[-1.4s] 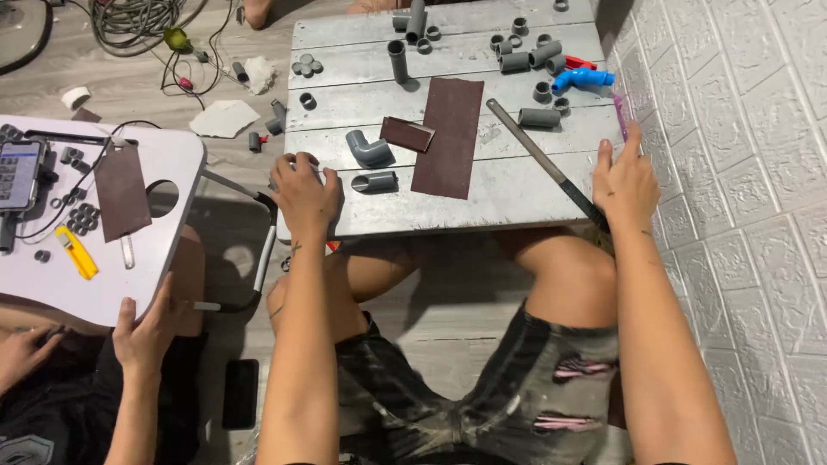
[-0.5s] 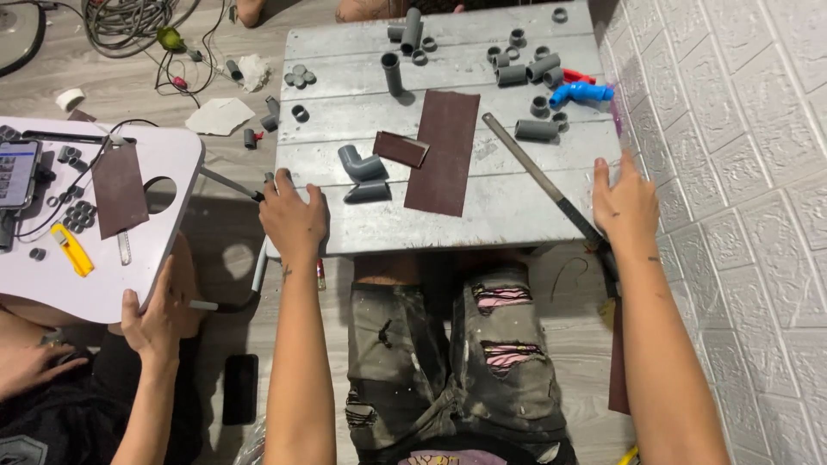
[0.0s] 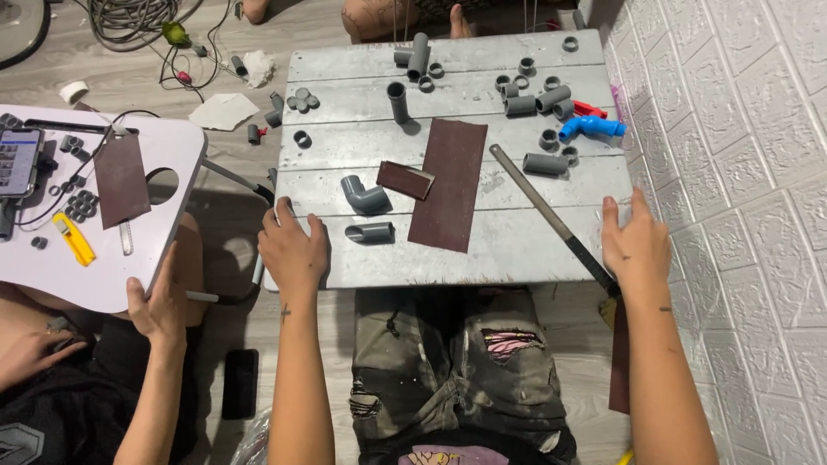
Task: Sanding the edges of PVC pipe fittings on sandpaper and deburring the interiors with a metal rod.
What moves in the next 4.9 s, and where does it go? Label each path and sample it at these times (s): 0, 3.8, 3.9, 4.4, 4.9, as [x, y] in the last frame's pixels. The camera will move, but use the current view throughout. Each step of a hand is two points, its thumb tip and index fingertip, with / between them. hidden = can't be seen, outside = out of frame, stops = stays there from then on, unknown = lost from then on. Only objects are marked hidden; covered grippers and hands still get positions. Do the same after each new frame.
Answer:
white wooden plank table: [450, 158] [459, 130] stops
short straight grey PVC pipe: [544, 164] [544, 164] [544, 164] [550, 164] [492, 133]
small folded sandpaper: [406, 180] [406, 180] [422, 174] [410, 179] [386, 166]
left hand: [309, 219]/[284, 202] [420, 171]/[423, 154] [416, 165]/[416, 146] [398, 172]/[401, 167] [396, 163]/[400, 140]
right hand: [610, 199]/[636, 194] [552, 151]/[554, 128] [553, 171]/[555, 146] [554, 177]/[551, 157] [495, 144]/[487, 122]

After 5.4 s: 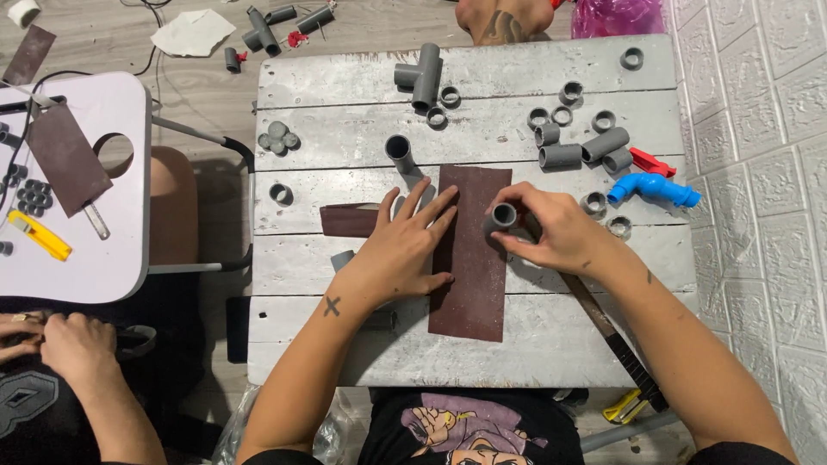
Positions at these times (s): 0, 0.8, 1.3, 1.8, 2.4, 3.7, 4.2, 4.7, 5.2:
short straight grey PVC pipe: [501, 220] [481, 241] [477, 266] [496, 234] [501, 224] [481, 235] [476, 230] [469, 238] [470, 243]
left hand: [443, 283]/[452, 212] [445, 284]/[449, 208] [447, 285]/[449, 209] [447, 283]/[449, 208] [473, 250]/[472, 228] [459, 280]/[452, 203] stops
right hand: [496, 236]/[494, 202] [481, 240]/[470, 234] [471, 265]/[467, 260] [488, 256]/[489, 212] [481, 242]/[491, 193] [480, 242]/[462, 216] [473, 241]/[460, 215] [473, 245]/[454, 221] [472, 251]/[453, 226]

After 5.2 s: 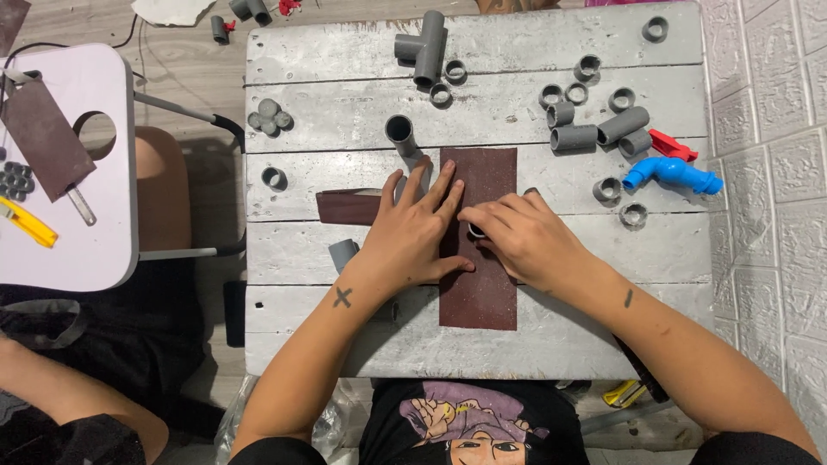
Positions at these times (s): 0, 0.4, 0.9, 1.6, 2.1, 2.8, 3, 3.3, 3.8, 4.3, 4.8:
short straight grey PVC pipe: [478, 230] [484, 222] [488, 223] [485, 213] [490, 210] [512, 226] [490, 210] [486, 198] [486, 193] [492, 196] [493, 200]
left hand: [466, 271]/[458, 186] [468, 273]/[458, 184] [464, 264]/[453, 178] [466, 265]/[452, 179] [466, 265]/[451, 177] [489, 249]/[490, 216] [467, 228]/[468, 198] [459, 211]/[463, 183] [454, 203]/[462, 179] [457, 201]/[460, 189] [461, 206]/[460, 207]
right hand: [479, 238]/[460, 212] [483, 232]/[466, 205] [486, 234]/[468, 203] [483, 224]/[468, 192] [484, 225]/[472, 190] [496, 254]/[515, 205] [508, 227]/[523, 188] [514, 205]/[522, 198] [514, 205]/[518, 206] [517, 206]/[524, 208] [519, 210]/[531, 212]

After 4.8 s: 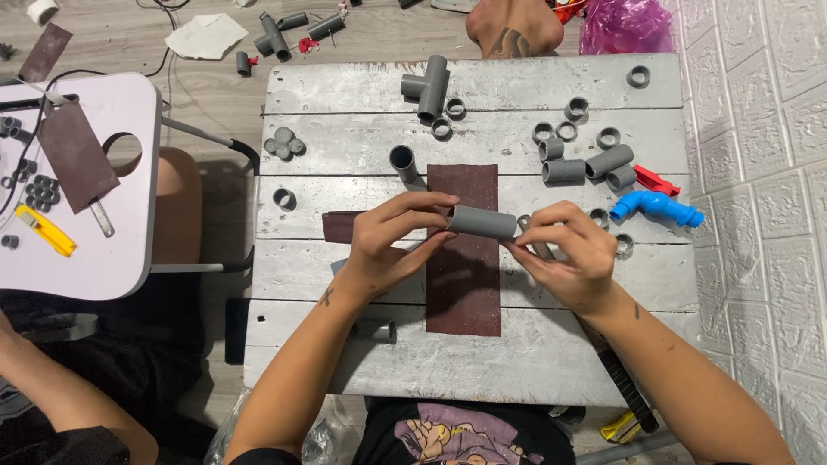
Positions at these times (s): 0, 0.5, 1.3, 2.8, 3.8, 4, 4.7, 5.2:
short straight grey PVC pipe: [483, 222] [483, 232] [488, 236] [489, 226] [478, 247] stops
left hand: [453, 227]/[451, 227] [470, 238]/[478, 228] [479, 263]/[491, 213] [464, 241]/[466, 221] [442, 256]/[449, 230] stops
right hand: [508, 233]/[519, 234] [489, 249]/[488, 220] [495, 248]/[496, 218] [488, 245]/[504, 209] [477, 254]/[461, 225] [480, 256]/[462, 225] [481, 258]/[460, 222] [474, 264]/[466, 212]

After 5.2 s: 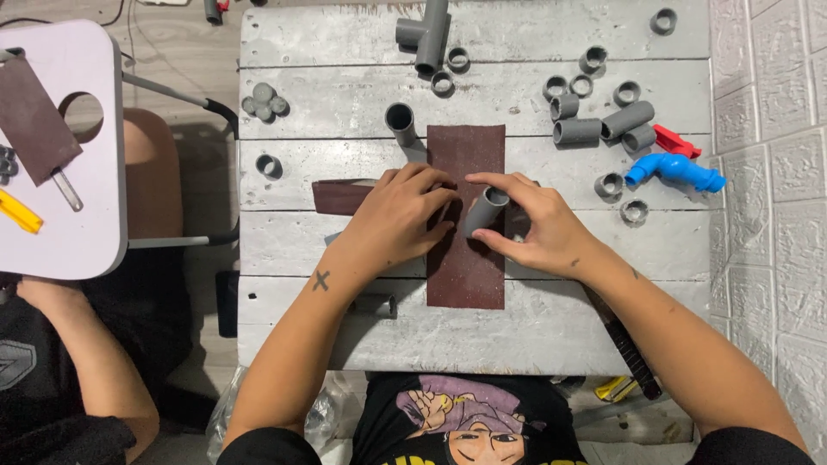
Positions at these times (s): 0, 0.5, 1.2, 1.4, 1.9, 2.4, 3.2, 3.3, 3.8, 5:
white wooden plank table: [476, 178] [476, 178] [476, 178] [476, 178] [484, 196] [484, 200] [480, 213] stops
short straight grey PVC pipe: [486, 212] [514, 230] [510, 218] [511, 209] [720, 267] [711, 259] [675, 246] [676, 244] [656, 254] [485, 226]
small folded sandpaper: [344, 196] [344, 196] [354, 160] [350, 131] stops
long metal file with black handle: [607, 316] [607, 316] [607, 316] [607, 316] [607, 316] [607, 316] [607, 316] [607, 316] [607, 316] [582, 271]
grey PVC elbow fitting: [332, 239] [341, 223] [354, 201] [346, 170] [342, 176] stops
left hand: [444, 228]/[450, 201] [436, 279]/[423, 239] [411, 245]/[393, 187] [406, 220]/[387, 158] [260, 285]/[210, 237] [277, 281]/[219, 228] [281, 288]/[224, 227] [282, 289]/[225, 228] [312, 290]/[257, 226] [487, 240]/[487, 215]
right hand: [480, 236]/[471, 181] [512, 256]/[494, 185] [505, 242]/[492, 174] [504, 234]/[495, 167] [696, 273]/[722, 238] [693, 263]/[729, 224] [659, 251]/[690, 233] [658, 251]/[687, 234] [638, 269]/[676, 251] [602, 331]/[622, 318]

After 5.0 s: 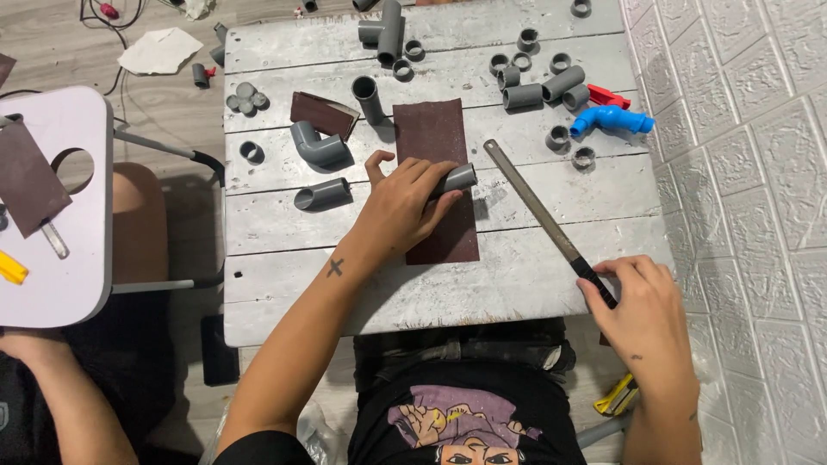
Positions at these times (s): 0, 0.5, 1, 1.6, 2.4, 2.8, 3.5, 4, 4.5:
short straight grey PVC pipe: [454, 180] [472, 190] [464, 132] [448, 121] [439, 122] [433, 121] [424, 111] stops
long metal file with black handle: [553, 227] [542, 223] [561, 72] [465, 57] [444, 69] [440, 73] [435, 80] stops
left hand: [457, 192]/[454, 170] [473, 205]/[472, 176] [468, 152]/[466, 118] [456, 130]/[449, 104] [447, 133]/[437, 115] [442, 130]/[431, 114] [431, 121]/[420, 107] stops
right hand: [582, 284]/[599, 270] [581, 279]/[591, 279] [596, 157]/[596, 138] [496, 125]/[493, 123] [470, 147]/[478, 168] [467, 147]/[475, 169] [464, 150]/[473, 172] [464, 156]/[479, 172] [463, 158]/[478, 173]

